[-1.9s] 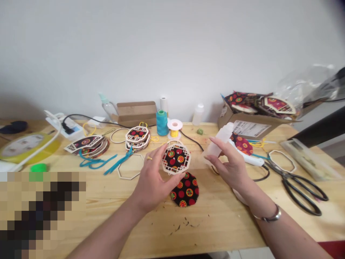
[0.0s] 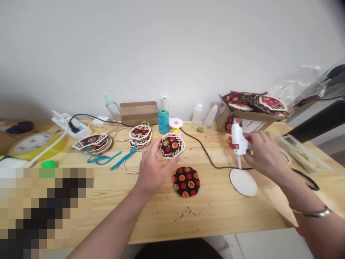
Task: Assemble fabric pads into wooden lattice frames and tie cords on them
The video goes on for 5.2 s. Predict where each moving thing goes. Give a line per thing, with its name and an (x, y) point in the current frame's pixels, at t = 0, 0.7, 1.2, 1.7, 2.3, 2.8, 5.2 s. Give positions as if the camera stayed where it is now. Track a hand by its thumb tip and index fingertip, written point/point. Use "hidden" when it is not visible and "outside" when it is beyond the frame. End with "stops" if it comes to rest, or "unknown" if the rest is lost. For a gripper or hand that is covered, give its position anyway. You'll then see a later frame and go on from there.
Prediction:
octagonal wooden lattice frame with black patterned fabric: (171, 146) (169, 145) (165, 141) (146, 135) (145, 135) (152, 136) (156, 137)
white hot glue gun: (238, 138) (220, 141) (225, 131) (184, 144) (224, 123) (222, 148) (219, 151)
black fabric piece with pink and orange dots: (230, 125) (193, 151) (183, 147) (177, 149) (211, 124) hidden (219, 143)
left hand: (176, 156)/(163, 138) (175, 155)/(162, 137) (155, 143)/(168, 138) (137, 139)/(150, 129) (137, 138)/(149, 130) (145, 140)/(155, 132) (149, 142)/(159, 134)
right hand: (246, 148)/(241, 139) (217, 151)/(213, 152) (221, 141)/(215, 144) (187, 149)/(189, 146) (228, 131)/(230, 134) (227, 145)/(225, 143) (216, 162)/(225, 162)

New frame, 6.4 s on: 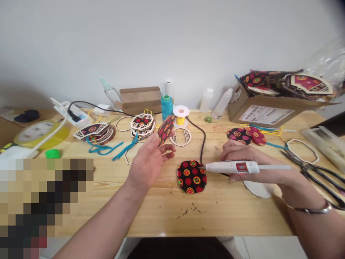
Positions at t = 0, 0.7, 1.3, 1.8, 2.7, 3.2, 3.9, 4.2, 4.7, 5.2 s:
octagonal wooden lattice frame with black patterned fabric: (166, 130) (173, 138) (172, 142) (171, 138) (172, 142) (185, 202) (189, 206) stops
white hot glue gun: (233, 168) (234, 167) (234, 177) (237, 168) (225, 162) (220, 159) (201, 161) stops
left hand: (157, 134)/(169, 129) (173, 140)/(174, 134) (175, 143)/(173, 135) (170, 141)/(170, 132) (171, 143)/(172, 132) (184, 224)/(179, 180) (188, 221)/(187, 186) (187, 220)/(186, 187) stops
right hand: (231, 182)/(233, 175) (229, 183)/(241, 177) (232, 195)/(240, 186) (232, 185)/(242, 179) unknown

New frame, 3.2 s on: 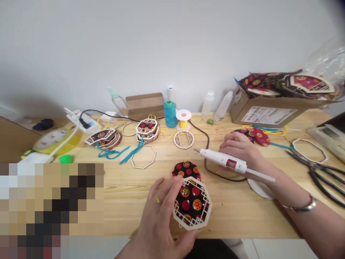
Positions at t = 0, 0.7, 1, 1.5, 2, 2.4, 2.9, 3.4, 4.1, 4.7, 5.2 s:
white hot glue gun: (224, 160) (204, 163) (206, 164) (203, 165) (205, 163) (202, 165) (201, 166) (209, 160) (220, 158) (229, 163) (230, 161)
left hand: (190, 226)/(184, 182) (194, 223)/(192, 188) (193, 222)/(191, 189) (191, 220)/(189, 187) (191, 220)/(190, 187) (191, 219)/(190, 187) (190, 221)/(190, 188) (190, 220)/(189, 186) (192, 219)/(190, 186) (190, 219)/(188, 185) (190, 221)/(188, 186)
right hand: (217, 167)/(221, 160) (200, 179)/(210, 169) (200, 180)/(211, 170) (197, 180)/(209, 170) (198, 179)/(209, 169) (197, 182)/(207, 170) (197, 183)/(207, 170) (204, 175)/(216, 167) (213, 172)/(229, 165) (224, 178)/(237, 170) (225, 176)/(239, 169)

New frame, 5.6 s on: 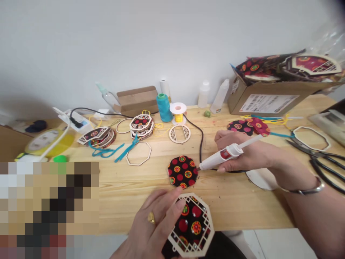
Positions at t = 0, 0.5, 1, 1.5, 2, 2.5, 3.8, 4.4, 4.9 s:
octagonal wooden lattice frame with black patterned fabric: (190, 225) (193, 215) (192, 216) (192, 216) (192, 216) (193, 216) (192, 216) (193, 221) (193, 220)
white hot glue gun: (222, 156) (221, 155) (221, 154) (226, 149) (218, 164) (218, 163) (220, 161) (214, 167) (206, 172)
left hand: (189, 245)/(185, 201) (187, 233)/(189, 194) (188, 232)/(191, 196) (188, 234)/(193, 197) (189, 234)/(193, 197) (190, 234)/(194, 197) (189, 235)/(193, 198) (189, 240)/(192, 201) (190, 240)/(194, 201)
right hand: (217, 171)/(231, 163) (216, 169)/(228, 160) (216, 168)/(231, 160) (220, 163)/(235, 155) (216, 183)/(225, 172) (215, 180)/(222, 170) (214, 176)/(226, 167) (210, 186)/(223, 173) (202, 191)/(214, 177)

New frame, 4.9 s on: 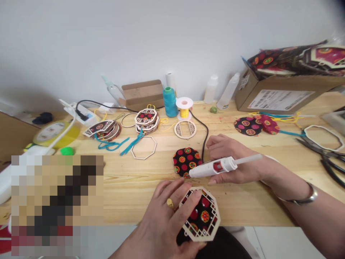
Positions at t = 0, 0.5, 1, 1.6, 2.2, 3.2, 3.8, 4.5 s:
octagonal wooden lattice frame with black patterned fabric: (200, 214) (199, 213) (200, 214) (200, 214) (200, 214) (182, 168) (184, 162) (177, 160)
white hot glue gun: (213, 168) (214, 167) (205, 161) (201, 165) (202, 165) (251, 114) (244, 118) (237, 121)
left hand: (196, 232)/(201, 196) (196, 233)/(200, 194) (195, 234)/(201, 195) (196, 234)/(201, 195) (196, 234)/(200, 195) (184, 184)/(171, 151) (189, 174)/(175, 146) (182, 172)/(168, 142)
right hand: (210, 186)/(222, 173) (208, 184)/(220, 172) (204, 182)/(212, 167) (198, 186)/(208, 167) (199, 185)/(211, 167) (236, 121)/(249, 126) (230, 124)/(252, 128) (224, 129)/(245, 130)

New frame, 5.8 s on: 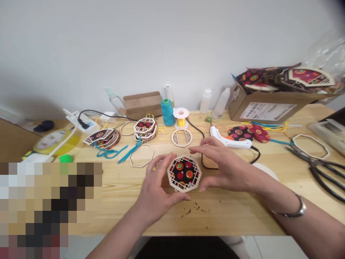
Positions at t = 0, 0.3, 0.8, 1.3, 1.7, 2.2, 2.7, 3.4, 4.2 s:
left hand: (189, 197)/(174, 153) (189, 198)/(175, 154) (162, 171)/(160, 154) (164, 176)/(166, 176) (165, 180)/(169, 176) (168, 179)/(170, 178) (167, 177)/(170, 177) stops
right hand: (200, 194)/(188, 151) (198, 187)/(187, 153) (199, 173)/(194, 157) (201, 169)/(200, 170) (203, 167)/(199, 171) (203, 167)/(199, 172) (204, 167)/(199, 172) (202, 163)/(197, 165) (201, 164)/(197, 166)

